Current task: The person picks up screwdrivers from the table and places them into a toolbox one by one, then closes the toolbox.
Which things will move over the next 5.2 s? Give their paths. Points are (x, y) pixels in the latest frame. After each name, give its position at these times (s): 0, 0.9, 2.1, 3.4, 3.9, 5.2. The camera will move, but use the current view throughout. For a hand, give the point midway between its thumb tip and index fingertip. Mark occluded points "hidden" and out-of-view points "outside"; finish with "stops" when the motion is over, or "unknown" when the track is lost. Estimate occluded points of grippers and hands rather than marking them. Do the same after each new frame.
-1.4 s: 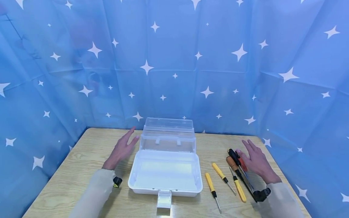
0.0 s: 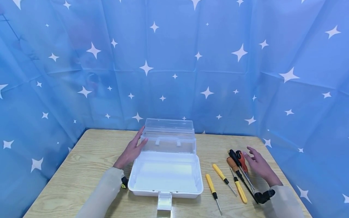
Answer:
red and black handled screwdriver: (244, 167) (244, 167) (244, 167) (246, 164) (244, 162) (241, 153)
right hand: (250, 151) (248, 155) (245, 155) (249, 153) (248, 154) (241, 145)

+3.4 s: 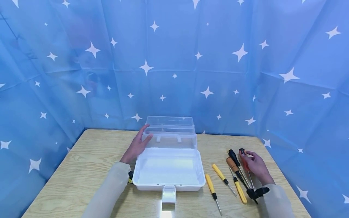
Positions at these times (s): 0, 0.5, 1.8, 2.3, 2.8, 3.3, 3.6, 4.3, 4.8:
red and black handled screwdriver: (246, 165) (244, 163) (241, 153) (237, 149) (230, 144) (223, 142) (218, 141) (209, 141) (201, 143)
right hand: (249, 154) (248, 154) (241, 145) (237, 142) (231, 137) (223, 137) (219, 135) (210, 138) (200, 140)

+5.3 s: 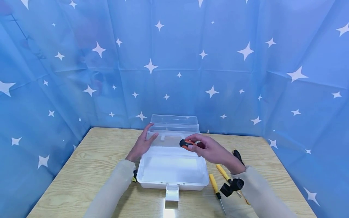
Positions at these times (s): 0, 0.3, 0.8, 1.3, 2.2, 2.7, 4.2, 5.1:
red and black handled screwdriver: (192, 146) (183, 151) (169, 162) (164, 167) (168, 170) (169, 172) (168, 176) (168, 178)
right hand: (191, 144) (181, 150) (167, 162) (161, 166) (165, 169) (167, 171) (164, 175) (163, 177)

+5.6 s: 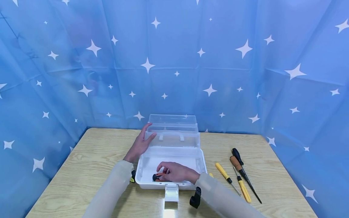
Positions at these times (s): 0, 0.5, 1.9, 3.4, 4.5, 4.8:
right hand: (162, 176) (163, 176) (163, 176) (164, 175) (173, 174) (177, 171)

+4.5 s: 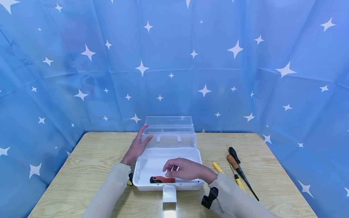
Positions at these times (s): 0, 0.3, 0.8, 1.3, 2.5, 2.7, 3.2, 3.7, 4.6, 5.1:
right hand: (169, 174) (173, 171) (181, 163) (192, 155) (221, 147) (226, 147) (232, 146) (237, 145) (237, 146) (237, 148)

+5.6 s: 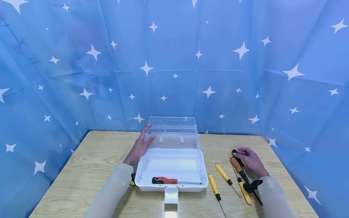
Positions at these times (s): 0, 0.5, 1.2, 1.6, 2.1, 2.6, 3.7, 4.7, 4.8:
black handled screwdriver: (242, 164) (242, 164) (244, 163) (245, 162) (245, 161) (246, 161) (248, 160) (246, 153) (245, 152)
right hand: (240, 152) (240, 152) (243, 150) (244, 149) (245, 148) (244, 147) (246, 146) (245, 138) (244, 137)

